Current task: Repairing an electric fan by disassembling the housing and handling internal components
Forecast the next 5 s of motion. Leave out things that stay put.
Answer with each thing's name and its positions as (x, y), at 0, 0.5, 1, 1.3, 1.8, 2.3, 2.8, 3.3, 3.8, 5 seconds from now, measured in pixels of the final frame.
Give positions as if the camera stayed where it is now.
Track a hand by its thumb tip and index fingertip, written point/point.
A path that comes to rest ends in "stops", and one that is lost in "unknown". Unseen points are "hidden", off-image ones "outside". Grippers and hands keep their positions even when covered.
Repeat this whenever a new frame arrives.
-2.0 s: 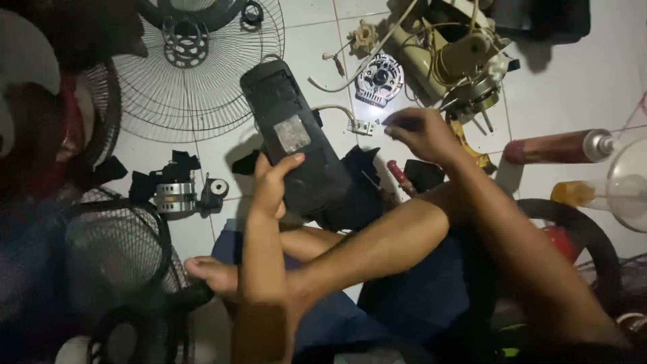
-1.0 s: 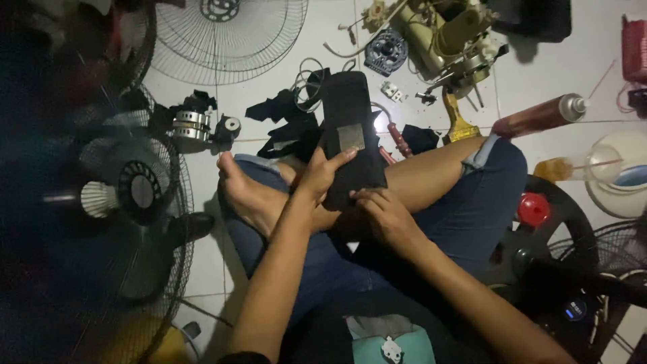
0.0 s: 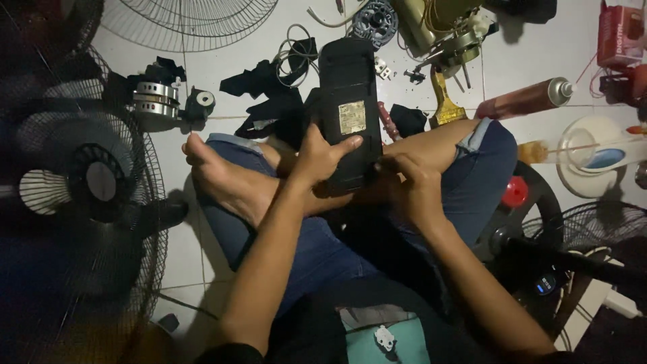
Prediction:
left hand: (362, 137)/(340, 111) (364, 137)/(338, 113) (362, 137)/(344, 125) (369, 137)/(350, 128) (365, 136)/(350, 129) (368, 136)/(343, 113) (362, 138)/(344, 123) (368, 136)/(347, 123) (363, 139)/(350, 121) (348, 120)/(346, 118)
right hand: (387, 167)/(382, 156) (382, 168)/(379, 165) (386, 167)/(380, 162) (377, 171)/(377, 159) (382, 173)/(385, 169) (388, 185)/(389, 167) (398, 169)/(384, 153) (388, 167)/(396, 169) (392, 171)/(383, 164) (353, 184)/(361, 159)

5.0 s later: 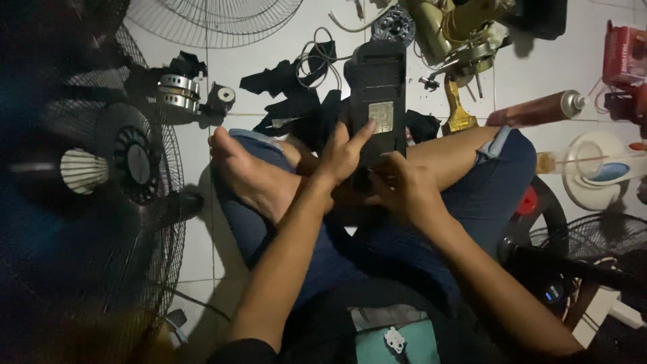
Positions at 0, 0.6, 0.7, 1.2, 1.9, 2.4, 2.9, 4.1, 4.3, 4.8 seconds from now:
black plastic fan base housing: (378, 115) (380, 115) (381, 113) (392, 100) (412, 93) (406, 71) (485, 72) (333, 21) (325, 32) (348, 30)
red-handled screwdriver: hidden hidden hidden hidden hidden hidden hidden (372, 127) (385, 113) (409, 100)
small metal screw: hidden hidden hidden hidden hidden (435, 135) (505, 131) hidden hidden hidden
left hand: (373, 120)/(369, 118) (374, 124)/(368, 130) (379, 119)/(374, 124) (394, 109)/(379, 100) (410, 111)/(393, 107) (373, 89)/(393, 61) (507, 79)/(414, 27) (338, 72)/(325, 43) (327, 85)/(315, 57) (346, 95)/(342, 59)
right hand: (371, 184)/(380, 160) (364, 197)/(368, 159) (365, 200)/(369, 163) (371, 196)/(377, 156) (374, 213)/(398, 183) (508, 176)/(536, 185) (598, 129)/(601, 151) (377, 138)/(376, 135) (388, 127)/(393, 115) (417, 116)/(418, 97)

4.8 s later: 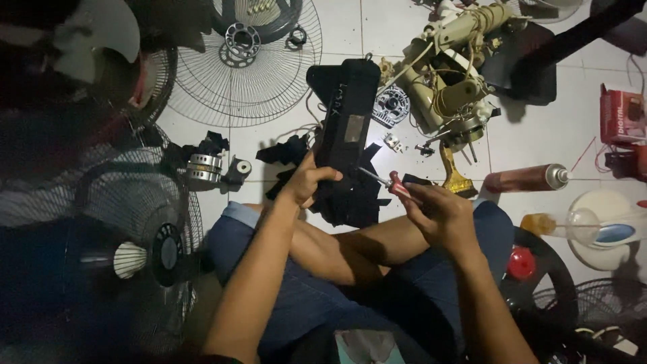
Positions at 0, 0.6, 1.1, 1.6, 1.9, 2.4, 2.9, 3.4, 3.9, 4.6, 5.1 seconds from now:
black plastic fan base housing: (346, 127) (349, 130) (347, 126) (355, 127) (355, 127) (356, 125) (361, 126) (355, 126) (353, 120) (358, 121) (357, 124)
red-handled screwdriver: (396, 188) (395, 192) (389, 190) (389, 196) (388, 195) (388, 196) (387, 203) (386, 201) (387, 197) (382, 205) (380, 207)
left hand: (345, 179)/(342, 148) (343, 181)/(342, 149) (346, 182)/(342, 146) (347, 187)/(346, 149) (344, 188)/(345, 150) (341, 185)/(342, 147) (343, 186)/(345, 149) stops
right hand: (404, 202)/(404, 186) (408, 207)/(403, 190) (401, 212)/(403, 188) (403, 206)/(404, 198) (405, 213)/(410, 197) (400, 204)/(403, 200) (393, 224)/(400, 201) (393, 217)/(396, 203) (399, 215)/(404, 203) (396, 204)/(389, 210) (393, 212)/(396, 222)

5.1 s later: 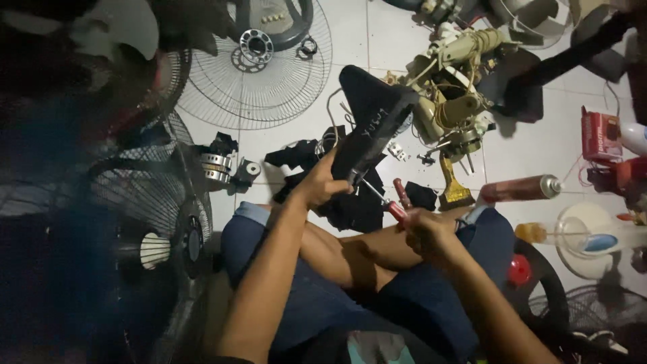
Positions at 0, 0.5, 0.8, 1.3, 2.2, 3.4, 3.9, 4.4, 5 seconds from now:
left hand: (354, 189)/(360, 151) (354, 192)/(361, 151) (352, 189)/(358, 149) (351, 190)/(359, 152) (354, 150)/(359, 141) (360, 157)/(358, 138) (359, 156)/(360, 145) stops
right hand: (404, 212)/(406, 222) (409, 220)/(403, 212) (400, 202)/(401, 198) (402, 210)/(407, 214) (399, 217)/(403, 202) (416, 210)/(405, 206) (405, 227)/(416, 204) (408, 224)/(413, 206) (408, 218)/(403, 211)

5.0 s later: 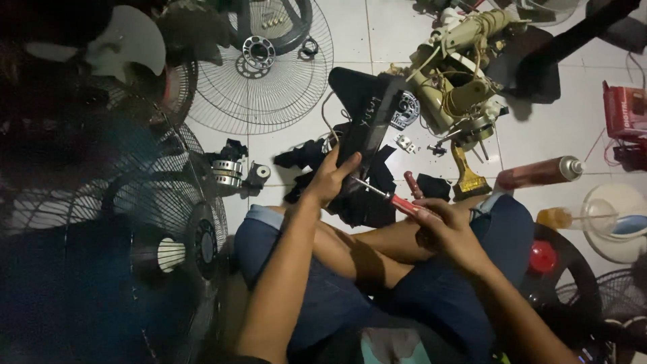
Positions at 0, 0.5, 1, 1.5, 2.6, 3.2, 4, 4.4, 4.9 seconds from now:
black plastic fan base housing: (366, 121) (374, 122) (372, 122) (376, 121) (377, 124) (379, 124) (367, 131) (369, 133) (373, 136)
red-handled screwdriver: (394, 200) (395, 204) (395, 203) (393, 206) (394, 207) (394, 205) (407, 196) stops
right hand: (415, 214)/(411, 207) (409, 227)/(413, 207) (404, 223)/(411, 206) (405, 215)/(407, 224) (402, 230)/(408, 213) (401, 211)/(406, 230) (409, 209)/(412, 196) (411, 205)/(409, 195) (406, 204)/(410, 192)

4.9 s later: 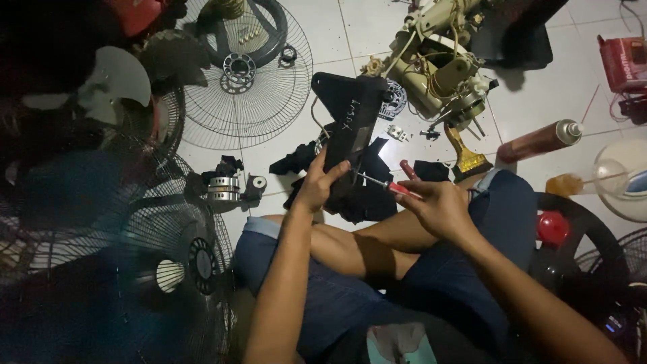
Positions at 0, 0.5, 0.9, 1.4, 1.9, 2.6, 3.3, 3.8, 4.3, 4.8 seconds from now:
black plastic fan base housing: (351, 131) (318, 130) (316, 136) (294, 145) (302, 146) (309, 136) (311, 143) (322, 132) (325, 133) (328, 136)
small metal screw: hidden hidden hidden (330, 169) (337, 170) (343, 161) (345, 168) (353, 157) (355, 159) (353, 163)
left hand: (350, 162)/(348, 144) (328, 158)/(316, 139) (317, 168)/(311, 151) (298, 176)/(296, 165) (304, 173)/(299, 160) (313, 163)/(305, 151) (309, 164)/(304, 161) (321, 120)/(304, 144) (318, 135)/(316, 133) (320, 140)/(320, 135)
right hand: (394, 194)/(398, 181) (394, 194)/(392, 184) (380, 192)/(376, 185) (445, 138)/(444, 139) (436, 131)/(436, 135) (433, 137)/(431, 134) (412, 140)/(408, 138) (409, 142)/(414, 135) (409, 128)/(414, 125) (421, 119)/(424, 107)

